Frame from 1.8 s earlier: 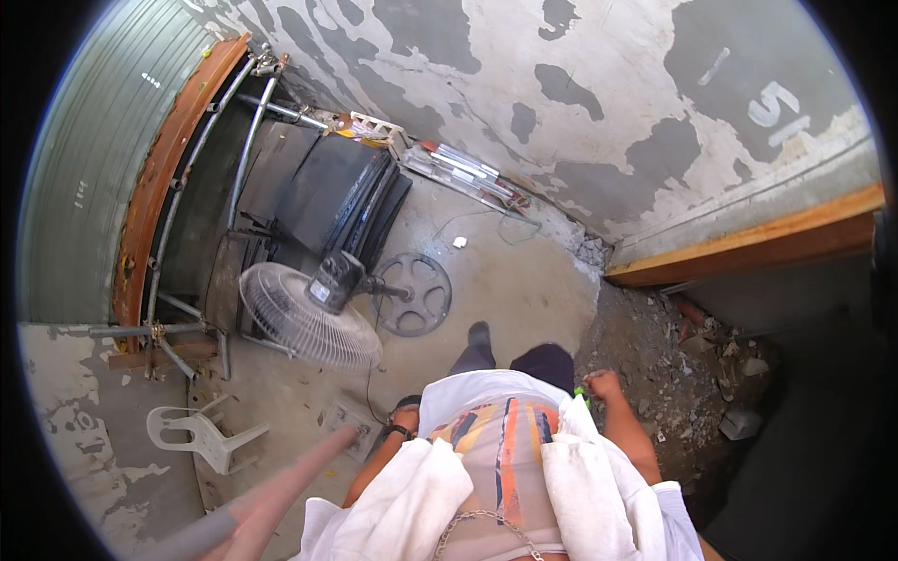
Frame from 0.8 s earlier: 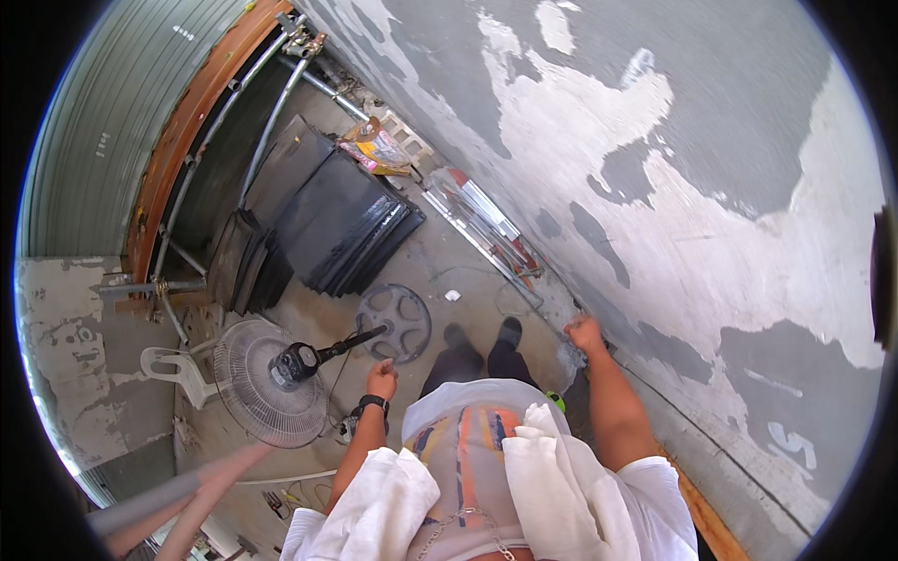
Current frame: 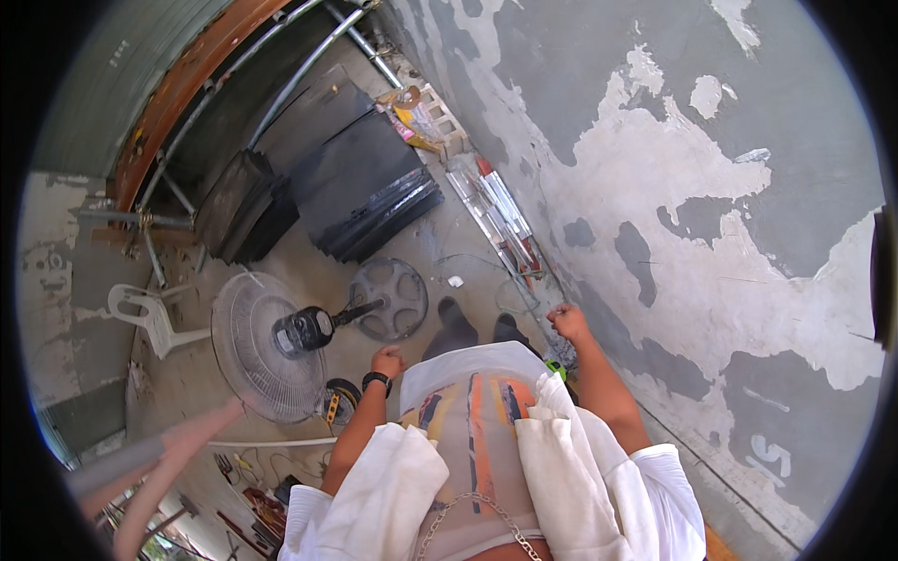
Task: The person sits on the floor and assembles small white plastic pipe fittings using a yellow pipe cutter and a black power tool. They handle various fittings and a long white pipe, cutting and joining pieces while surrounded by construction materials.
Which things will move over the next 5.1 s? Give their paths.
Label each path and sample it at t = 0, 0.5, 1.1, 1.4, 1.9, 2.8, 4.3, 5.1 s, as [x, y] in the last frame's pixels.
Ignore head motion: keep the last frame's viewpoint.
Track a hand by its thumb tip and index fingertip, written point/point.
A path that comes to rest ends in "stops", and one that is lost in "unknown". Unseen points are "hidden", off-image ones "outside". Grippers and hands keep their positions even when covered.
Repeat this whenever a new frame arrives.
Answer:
left hand: [399, 358]/[400, 351] [447, 437]/[443, 439] [488, 472]/[492, 472] [392, 517]/[397, 515] [411, 491]/[411, 487] [231, 503]/[234, 504] [158, 414]/[160, 415] [218, 461]/[225, 459]
right hand: [546, 317]/[549, 318] [563, 320]/[563, 316] [405, 385]/[411, 377] [323, 436]/[327, 429] [269, 412]/[275, 409] [172, 396]/[176, 391] [170, 431]/[173, 431] [234, 458]/[236, 458]

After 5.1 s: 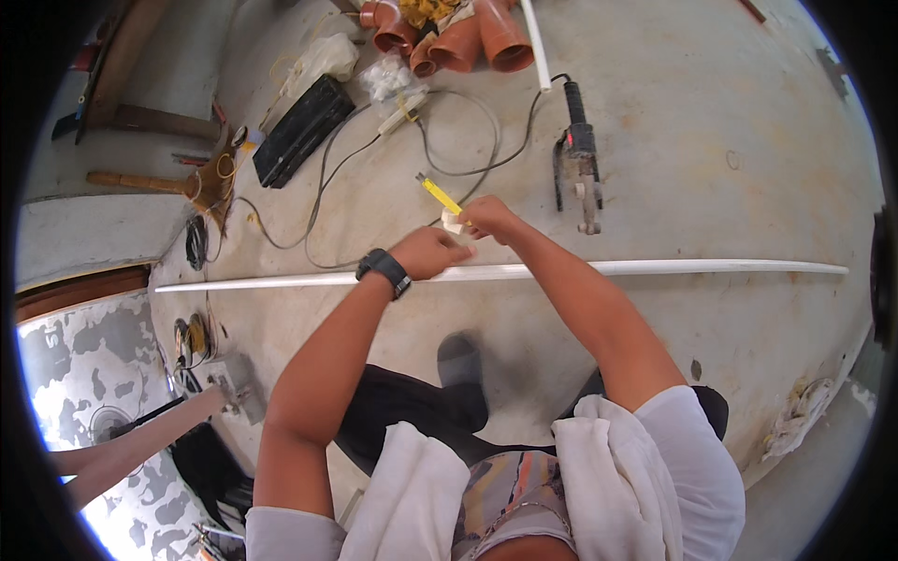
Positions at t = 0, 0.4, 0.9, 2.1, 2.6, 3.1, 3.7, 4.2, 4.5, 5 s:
yellow pipe cutter: [441, 195] [418, 157] [410, 139] [631, 337] [630, 329] [632, 328] [631, 327] stops
long white pipe: [484, 272] [484, 272] [484, 272] [562, 260] [565, 280] [559, 283] [558, 284] [560, 285] stops
left hand: [471, 248]/[448, 242] [445, 161]/[446, 160] [444, 143]/[437, 121] [598, 281]/[593, 265] [623, 306]/[611, 290] [626, 307]/[618, 288] [625, 307]/[618, 288] [623, 307]/[616, 290] [613, 302]/[609, 289] [615, 298]/[608, 287]
right hand: [461, 220]/[462, 216] [453, 227]/[464, 204] [453, 214]/[462, 170] [620, 366]/[616, 351] [615, 357]/[618, 328] [618, 356]/[621, 326] [619, 354]/[622, 324] [615, 351]/[617, 335] [612, 343]/[616, 331] [612, 334]/[616, 331]

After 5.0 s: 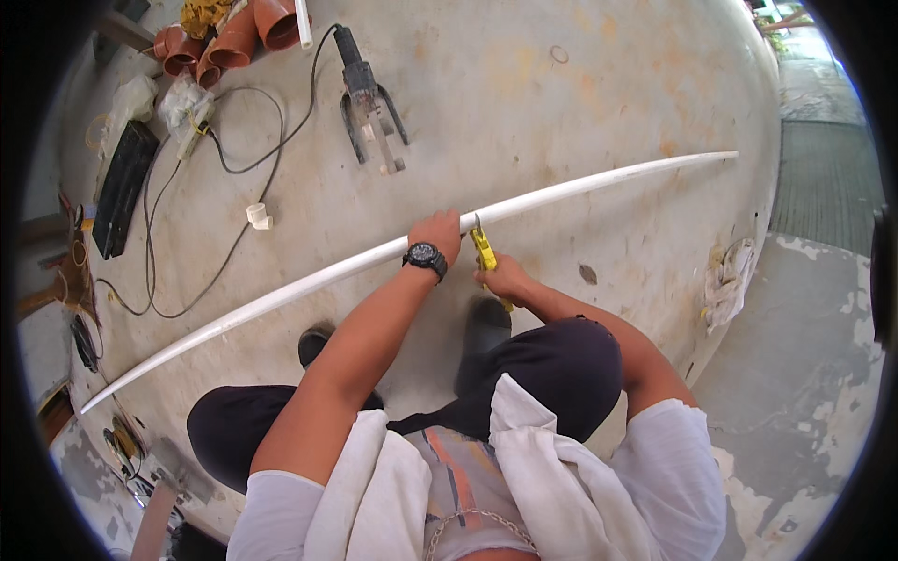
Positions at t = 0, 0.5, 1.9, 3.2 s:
left hand: [459, 232]/[447, 224] [458, 233]/[445, 225] [439, 243]/[429, 239] unknown

